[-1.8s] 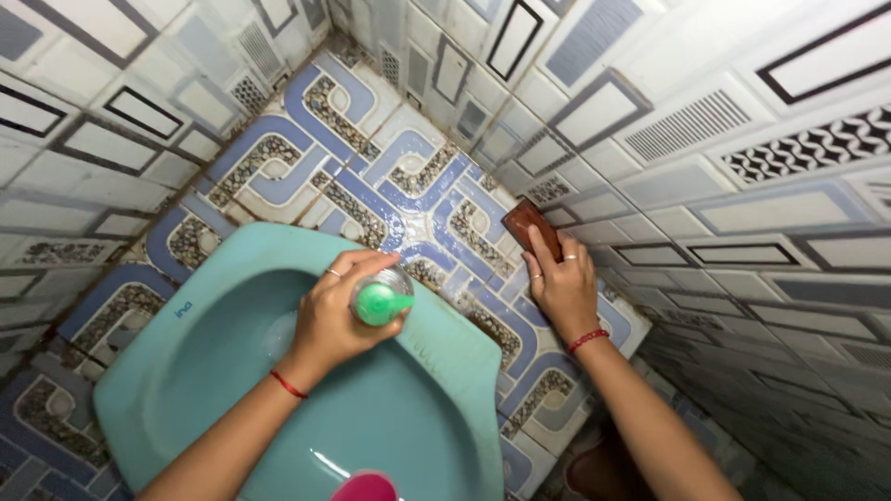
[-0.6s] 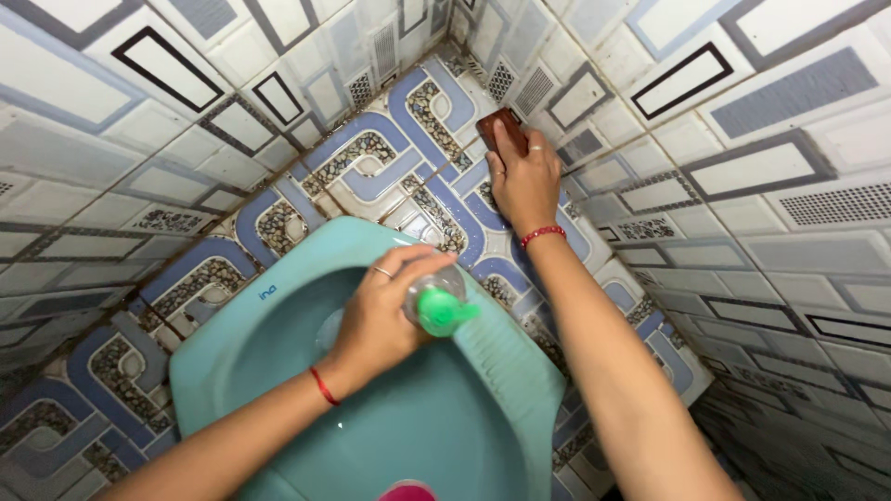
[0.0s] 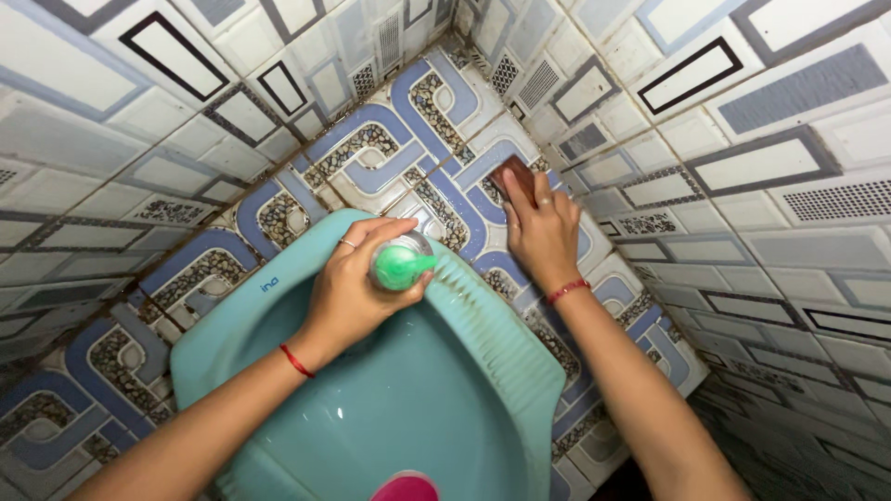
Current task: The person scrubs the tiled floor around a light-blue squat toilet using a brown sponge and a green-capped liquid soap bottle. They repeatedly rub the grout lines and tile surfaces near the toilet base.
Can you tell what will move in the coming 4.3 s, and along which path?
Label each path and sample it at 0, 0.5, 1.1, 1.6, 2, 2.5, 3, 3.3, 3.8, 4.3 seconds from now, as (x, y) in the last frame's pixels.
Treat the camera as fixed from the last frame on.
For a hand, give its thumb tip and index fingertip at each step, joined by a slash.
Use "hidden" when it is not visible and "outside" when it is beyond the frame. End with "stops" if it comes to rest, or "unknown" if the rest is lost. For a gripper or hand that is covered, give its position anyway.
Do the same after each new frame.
clear soap bottle with green pump: (400, 264) (400, 258) (399, 262) (379, 262) (339, 254) (337, 249) (351, 226) (357, 222) (370, 219) (370, 218)
brown scrub brush: (515, 182) (537, 271) (532, 304) (460, 236) (391, 187) (351, 129) (377, 129) (421, 163) (507, 248) (472, 187)
left hand: (428, 278)/(413, 225) (427, 274)/(413, 224) (426, 276)/(410, 225) (406, 273)/(385, 221) (371, 265)/(345, 213) (367, 260)/(343, 208) (378, 237)/(355, 184) (386, 235)/(365, 185) (396, 234)/(377, 181) (396, 229)/(375, 183)
right hand: (509, 210)/(506, 173) (532, 296)/(526, 262) (536, 333)/(528, 299) (486, 267)/(453, 236) (420, 216)/(384, 191) (381, 159)/(343, 126) (395, 164)/(369, 126) (431, 197)/(412, 162) (516, 280)/(500, 244) (491, 223)/(461, 184)

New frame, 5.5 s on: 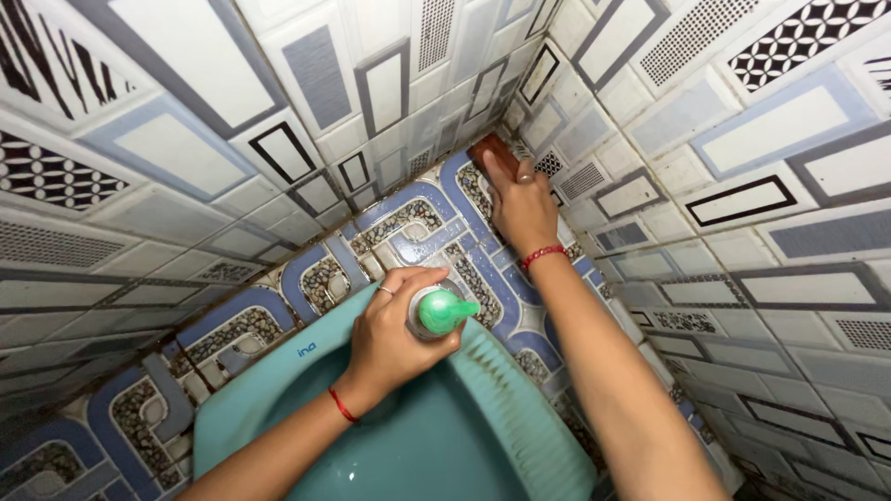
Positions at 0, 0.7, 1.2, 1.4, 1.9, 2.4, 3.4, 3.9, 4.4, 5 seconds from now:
clear soap bottle with green pump: (439, 312) (434, 315) (438, 316) (439, 316) (439, 314) (436, 313) (403, 225) (408, 246) (408, 252) (416, 245)
brown scrub brush: (494, 159) (500, 251) (530, 338) (522, 326) (492, 262) (484, 179) (538, 210) (561, 268) (561, 269) (557, 282)
left hand: (458, 326)/(445, 275) (456, 328)/(442, 280) (461, 328)/(447, 281) (461, 329)/(449, 281) (462, 326)/(446, 281) (462, 326)/(445, 278) (433, 237)/(406, 204) (391, 167)/(412, 208) (393, 168)/(395, 186) (398, 165)/(399, 188)
right hand: (496, 193)/(485, 155) (501, 282)/(487, 247) (548, 375)/(521, 337) (541, 365)/(512, 328) (508, 299)/(482, 256) (496, 217)/(477, 171) (540, 244)/(533, 203) (560, 305)/(557, 263) (558, 303)/(555, 263) (554, 317)/(550, 279)

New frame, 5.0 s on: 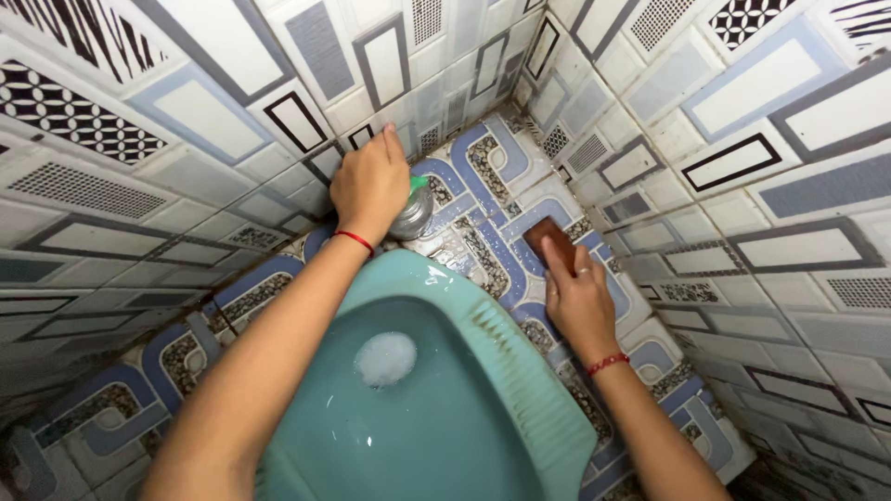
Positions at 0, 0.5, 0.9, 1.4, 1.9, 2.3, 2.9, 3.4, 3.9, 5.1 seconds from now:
clear soap bottle with green pump: (412, 207) (405, 205) (401, 203) (401, 202) (401, 198) (401, 202) (401, 211) (398, 213) (391, 206) (324, 225)
brown scrub brush: (551, 245) (522, 261) (510, 190) (509, 115) (517, 125) (554, 195) (586, 277) (576, 258) (501, 173) (464, 179)
left hand: (391, 128)/(395, 154) (363, 146)/(400, 178) (427, 223)/(391, 165) (427, 222)/(404, 164) (426, 219)/(405, 167) (424, 223)/(403, 174) (425, 227)/(402, 177) (422, 232)/(397, 182) (415, 228)/(402, 174) (348, 241)/(331, 192)
right hand: (550, 279)/(545, 241) (535, 293)/(511, 257) (520, 227)/(501, 186) (507, 148)/(502, 106) (519, 161)/(512, 118) (550, 229)/(548, 184) (578, 305)/(584, 271) (571, 288)/(572, 255) (504, 208)/(494, 171) (470, 215)/(454, 178)

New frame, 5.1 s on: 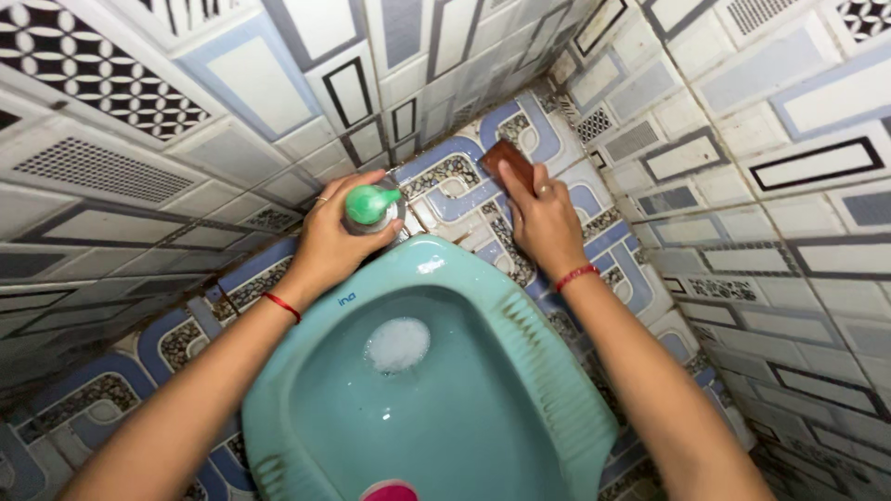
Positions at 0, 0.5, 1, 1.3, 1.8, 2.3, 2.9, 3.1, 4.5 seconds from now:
brown scrub brush: (510, 167) (555, 285) (558, 299) (519, 259) (443, 215) (429, 199) (511, 261) (550, 289) (482, 142)
right hand: (512, 205)/(501, 165) (567, 320)/(547, 283) (581, 334)/(548, 299) (537, 293)/(505, 261) (469, 244)/(430, 222) (442, 230)/(408, 206) (530, 290)/(495, 265) (574, 324)/(535, 294) (504, 176)/(466, 138)

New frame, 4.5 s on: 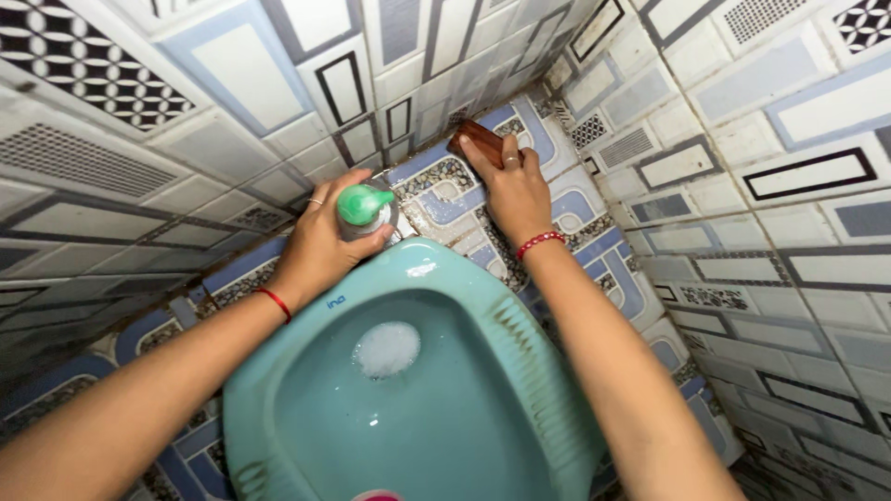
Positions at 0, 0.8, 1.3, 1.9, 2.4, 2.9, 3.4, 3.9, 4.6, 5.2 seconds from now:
clear soap bottle with green pump: (365, 213) (368, 216) (365, 210) (368, 215) (365, 215) (361, 215) (374, 206) (475, 177) (480, 198) (485, 192)
brown scrub brush: (477, 143) (529, 126) (549, 105) (479, 161) (429, 225) (468, 179) (517, 142) (554, 192) (523, 179) (549, 178)
left hand: (387, 232)/(364, 172) (388, 235)/(367, 175) (390, 231)/(370, 168) (391, 236)/(368, 176) (386, 237)/(364, 177) (386, 236)/(363, 177) (398, 230)/(382, 177) (496, 199)/(475, 148) (477, 107)/(481, 122) (481, 98)/(492, 141)
right hand: (499, 177)/(461, 139) (536, 160)/(523, 110) (541, 139)/(539, 94) (481, 192)/(464, 154) (453, 245)/(416, 230) (489, 212)/(455, 178) (517, 175)/(507, 137) (539, 216)/(556, 175) (552, 170)/(514, 172) (575, 168)/(548, 153)

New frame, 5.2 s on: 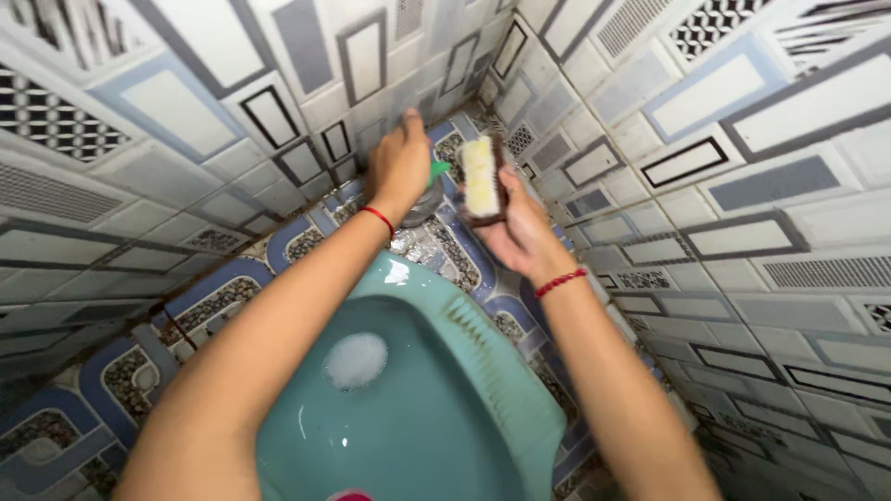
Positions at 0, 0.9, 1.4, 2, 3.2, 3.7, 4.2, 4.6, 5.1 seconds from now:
clear soap bottle with green pump: (423, 195) (420, 177) stops
brown scrub brush: (482, 180) (513, 38) (494, 101) outside (496, 89) (499, 105) (590, 75) (637, 65) (551, 126)
left hand: (411, 107)/(428, 148) (439, 198)/(426, 150) stops
right hand: (504, 169)/(480, 157) (528, 72)/(515, 32) (505, 129)/(492, 96) (571, 51)/(551, 10) (502, 124)/(491, 92) (506, 137)/(493, 106) (599, 107)/(580, 72) (633, 97)/(619, 63) (556, 154)/(543, 121)

